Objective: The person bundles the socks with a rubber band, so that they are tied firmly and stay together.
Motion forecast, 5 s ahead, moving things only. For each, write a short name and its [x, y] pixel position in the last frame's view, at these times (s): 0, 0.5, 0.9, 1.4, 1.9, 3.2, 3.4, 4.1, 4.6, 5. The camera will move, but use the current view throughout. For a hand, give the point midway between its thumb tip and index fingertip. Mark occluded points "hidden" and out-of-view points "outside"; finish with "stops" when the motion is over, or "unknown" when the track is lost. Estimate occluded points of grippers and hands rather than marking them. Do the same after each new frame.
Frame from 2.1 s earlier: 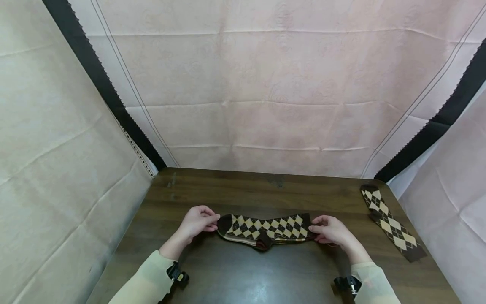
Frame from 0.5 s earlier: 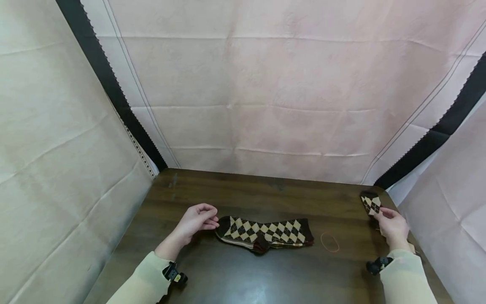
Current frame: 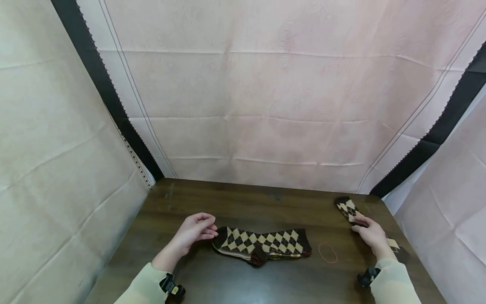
brown sock with large argyle diamonds: [358, 220] [318, 216] [288, 213] [283, 215] [282, 213] [274, 209] [274, 209] [272, 206] [271, 203] [270, 209]
left hand: [213, 219] [216, 217] [220, 217] [226, 209] [238, 205] [243, 201] [243, 201] [239, 198] [236, 198] [232, 200]
right hand: [353, 221] [309, 216] [281, 213] [289, 202] [309, 207] [300, 207] [299, 208] [303, 200] stops

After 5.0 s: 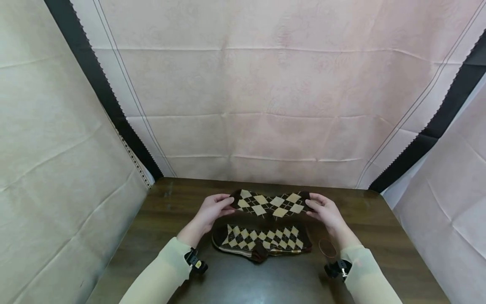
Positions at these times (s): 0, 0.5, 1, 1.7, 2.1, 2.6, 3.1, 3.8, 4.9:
brown sock with large argyle diamonds: [270, 205] [267, 221] [264, 233] [261, 234] [261, 236] [262, 235] [264, 234] [263, 234] [257, 233]
stack of argyle socks: [260, 241] [260, 241] [260, 241] [260, 241] [260, 241] [260, 241] [260, 241] [260, 241] [252, 247]
left hand: [232, 198] [229, 213] [224, 221] [220, 224] [220, 225] [222, 226] [223, 228] [220, 228] [255, 224]
right hand: [305, 198] [303, 208] [301, 219] [297, 225] [296, 228] [298, 230] [301, 231] [300, 231] [285, 229]

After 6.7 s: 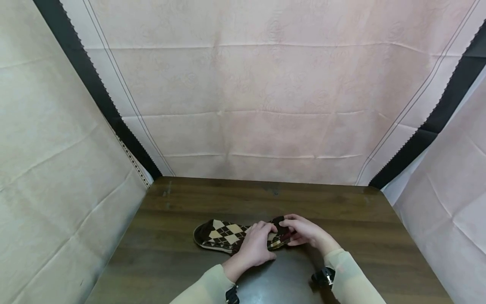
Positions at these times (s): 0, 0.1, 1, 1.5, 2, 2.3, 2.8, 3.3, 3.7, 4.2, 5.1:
thin tan rubber band: hidden hidden hidden [327, 249] [323, 245] [321, 244] [320, 244] [297, 231] [300, 223] [304, 229] [304, 227]
right hand: [281, 221] [281, 222] [283, 221] [300, 226] [316, 244] [320, 249] [320, 250] [300, 226] [300, 217] [297, 220] [302, 219]

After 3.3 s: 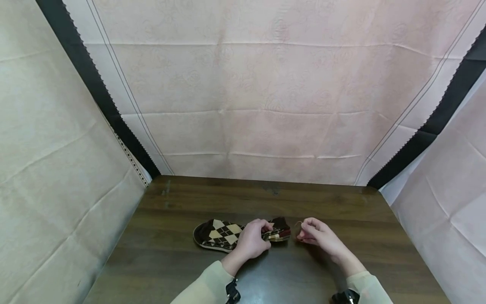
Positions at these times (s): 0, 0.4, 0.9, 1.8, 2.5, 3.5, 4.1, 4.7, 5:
thin tan rubber band: [298, 231] [300, 223] [305, 229] [305, 226] [305, 228] [286, 227] [280, 227] stops
right hand: [300, 226] [300, 217] [297, 220] [302, 219] [304, 221] [279, 223] [274, 226] stops

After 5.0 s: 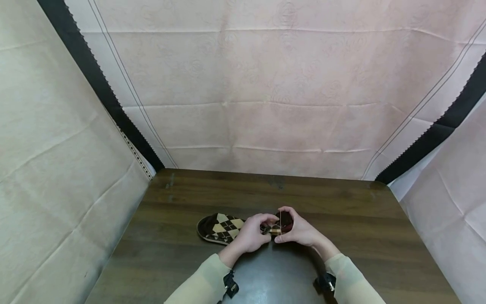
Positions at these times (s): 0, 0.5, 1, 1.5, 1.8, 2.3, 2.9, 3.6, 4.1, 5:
brown sock with large argyle diamonds: [240, 225] [241, 224] [238, 224] [236, 224] [233, 225] [232, 227] [228, 227] [225, 227] [227, 229] [239, 227]
stack of argyle socks: [235, 234] [235, 233] [233, 233] [233, 232] [231, 233] [230, 234] [252, 232] [251, 229] [253, 230] [236, 236]
thin tan rubber band: [281, 224] [277, 226] [272, 225] [273, 225] [276, 227] [270, 227] [264, 214] [263, 211] [266, 212] [287, 220]
left hand: [273, 228] [272, 230] [265, 230] [263, 228] [262, 223] [261, 214] [258, 208] [253, 204] [254, 204] [270, 226]
right hand: [276, 224] [273, 226] [275, 223] [279, 223] [284, 223] [273, 243] [266, 222] [268, 215] [277, 207] [278, 215]

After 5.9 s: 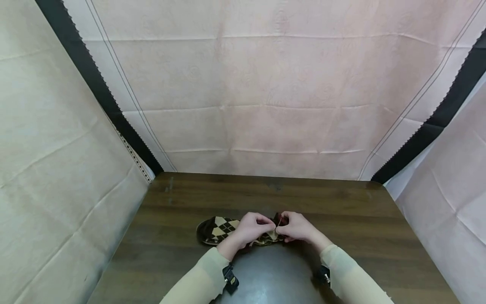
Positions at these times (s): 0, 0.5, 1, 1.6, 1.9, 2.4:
thin tan rubber band: [279, 222] [278, 224] [278, 225] [273, 226] [271, 228] [271, 230]

